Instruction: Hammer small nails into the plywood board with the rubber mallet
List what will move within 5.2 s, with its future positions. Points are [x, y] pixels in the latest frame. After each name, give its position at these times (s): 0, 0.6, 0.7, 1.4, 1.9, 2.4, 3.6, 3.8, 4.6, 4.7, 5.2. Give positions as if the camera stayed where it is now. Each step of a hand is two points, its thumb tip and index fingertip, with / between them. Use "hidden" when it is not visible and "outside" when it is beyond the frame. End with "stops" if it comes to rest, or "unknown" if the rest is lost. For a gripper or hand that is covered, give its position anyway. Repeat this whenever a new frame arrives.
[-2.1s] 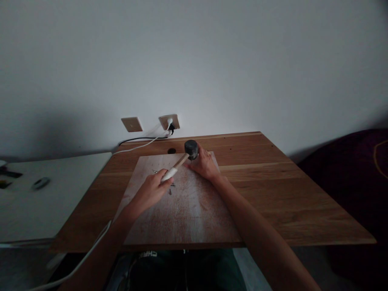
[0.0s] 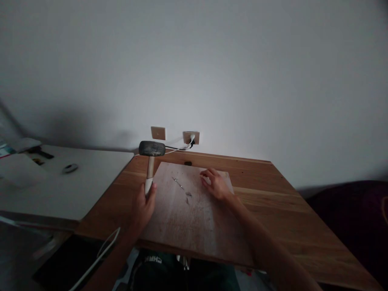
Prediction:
rubber mallet with white grip: [151, 162] [172, 162] [171, 162] [170, 160] [169, 160] [169, 160] [171, 161] [172, 162] [175, 163] stops
small metal nail: [189, 193] [188, 192] [187, 191] [203, 171] [201, 173] stops
left hand: [154, 184]/[153, 189] [166, 181]/[164, 187] [166, 182]/[164, 188] [165, 182]/[163, 188] [164, 181]/[161, 189] [164, 181]/[161, 189] [166, 182]/[162, 189] [167, 181]/[163, 190] stops
right hand: [202, 179]/[199, 176] [191, 195]/[188, 195] [191, 195]/[187, 194] [204, 173]/[201, 173] [204, 175]/[199, 174] [203, 177]/[198, 170] [202, 176]/[198, 170] [201, 177]/[198, 169] [203, 176]/[200, 168] stops

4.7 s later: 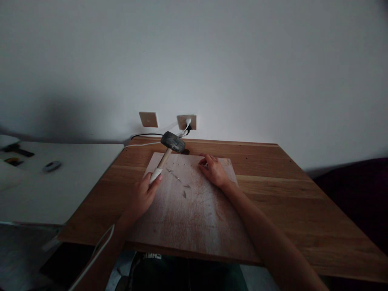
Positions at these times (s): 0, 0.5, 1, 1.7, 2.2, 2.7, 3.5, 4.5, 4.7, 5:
rubber mallet with white grip: [167, 154] [168, 155] [169, 155] [181, 159] [191, 163] [184, 161] [180, 167] [181, 158] [170, 156] [163, 154]
left hand: [160, 178]/[157, 184] [161, 178]/[157, 186] [161, 178]/[156, 186] [168, 178]/[163, 184] [176, 177]/[172, 178] [171, 178]/[166, 181] [166, 185]/[161, 188] [169, 177]/[164, 183] [162, 177]/[157, 184] [156, 176]/[154, 184]
right hand: [201, 166]/[198, 157] [200, 166]/[198, 155] [200, 166]/[199, 154] [199, 166]/[198, 153] [194, 169]/[206, 143] [198, 167]/[201, 148] [200, 165]/[198, 150] [198, 166]/[200, 150] [199, 165]/[197, 154] [199, 165]/[197, 158]

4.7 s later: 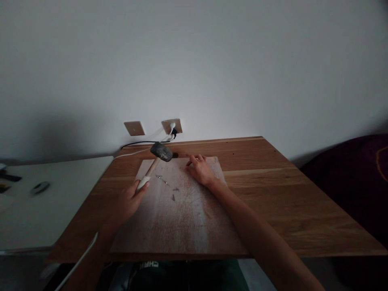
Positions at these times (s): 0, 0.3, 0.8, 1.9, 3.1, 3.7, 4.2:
rubber mallet with white grip: [155, 162] [149, 161] [147, 162] [152, 164] stops
small metal nail: [168, 184] [168, 184] [165, 184] [179, 164] [178, 169] [173, 171] [178, 164]
right hand: [187, 167]/[184, 157] [188, 167]/[184, 161] [168, 187]/[163, 181] [182, 165]/[179, 166] [180, 171]/[177, 169] [179, 172]/[172, 172] [184, 166]/[177, 167]

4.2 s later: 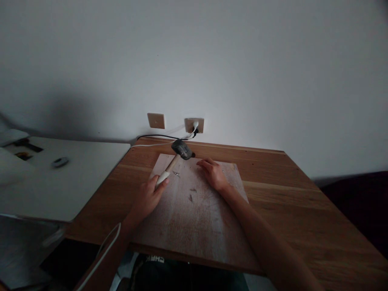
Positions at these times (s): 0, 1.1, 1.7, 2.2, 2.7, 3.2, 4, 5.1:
rubber mallet with white grip: [175, 159] [176, 160] [177, 161] [178, 161] [178, 162] [179, 162] [190, 166] [180, 164]
left hand: [166, 181]/[161, 189] [167, 181]/[162, 189] [167, 182]/[162, 190] [167, 182]/[163, 189] [168, 182]/[162, 190] [168, 183]/[164, 190] [174, 181]/[170, 180] [167, 183]/[163, 186]
right hand: [203, 166]/[195, 166] [198, 168]/[195, 166] [198, 168]/[195, 162] [199, 168]/[196, 160] [199, 168]/[196, 159] [199, 168]/[197, 158] [193, 172]/[202, 148] [198, 167]/[197, 153]

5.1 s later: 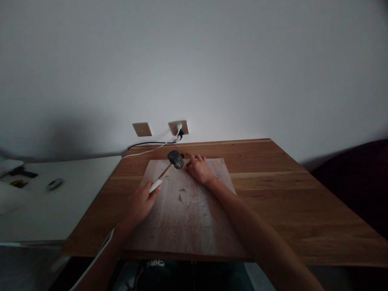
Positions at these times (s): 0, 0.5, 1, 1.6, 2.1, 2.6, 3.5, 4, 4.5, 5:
rubber mallet with white grip: [169, 168] [171, 165] [176, 168] [166, 168] [158, 164] [167, 169] [166, 164] [158, 163] stops
small metal nail: hidden hidden hidden [183, 190] [183, 190] [183, 190] [183, 190] [183, 190] [182, 174] [179, 165]
left hand: [157, 188]/[154, 192] [159, 185]/[155, 188] [162, 185]/[158, 187] [155, 187]/[153, 191] [151, 186]/[150, 192] [155, 190]/[154, 194] [154, 185]/[152, 188] [149, 186]/[150, 189] stops
right hand: [187, 168]/[184, 155] [185, 170]/[186, 151] [182, 174]/[187, 148] [187, 169]/[185, 152] [187, 168]/[184, 155] [188, 168]/[186, 160] [183, 172]/[186, 151] [184, 174]/[181, 170] [187, 178]/[182, 177] [185, 168]/[177, 167]

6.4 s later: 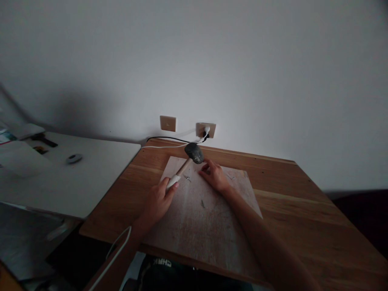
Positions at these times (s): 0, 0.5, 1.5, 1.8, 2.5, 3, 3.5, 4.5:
rubber mallet with white grip: [187, 162] [188, 163] [194, 166] [194, 165] [188, 165] [193, 167] [193, 164] [194, 168]
left hand: [175, 184]/[172, 190] [176, 185]/[172, 190] [177, 181]/[173, 180] [179, 181]/[175, 180] [174, 181]/[171, 181] [179, 181]/[177, 183] stops
right hand: [200, 172]/[199, 162] [201, 171]/[200, 160] [196, 174]/[203, 153] [195, 176]/[204, 151] [202, 171]/[202, 155] [196, 174]/[208, 149] [198, 172]/[205, 150] [195, 174]/[204, 151]

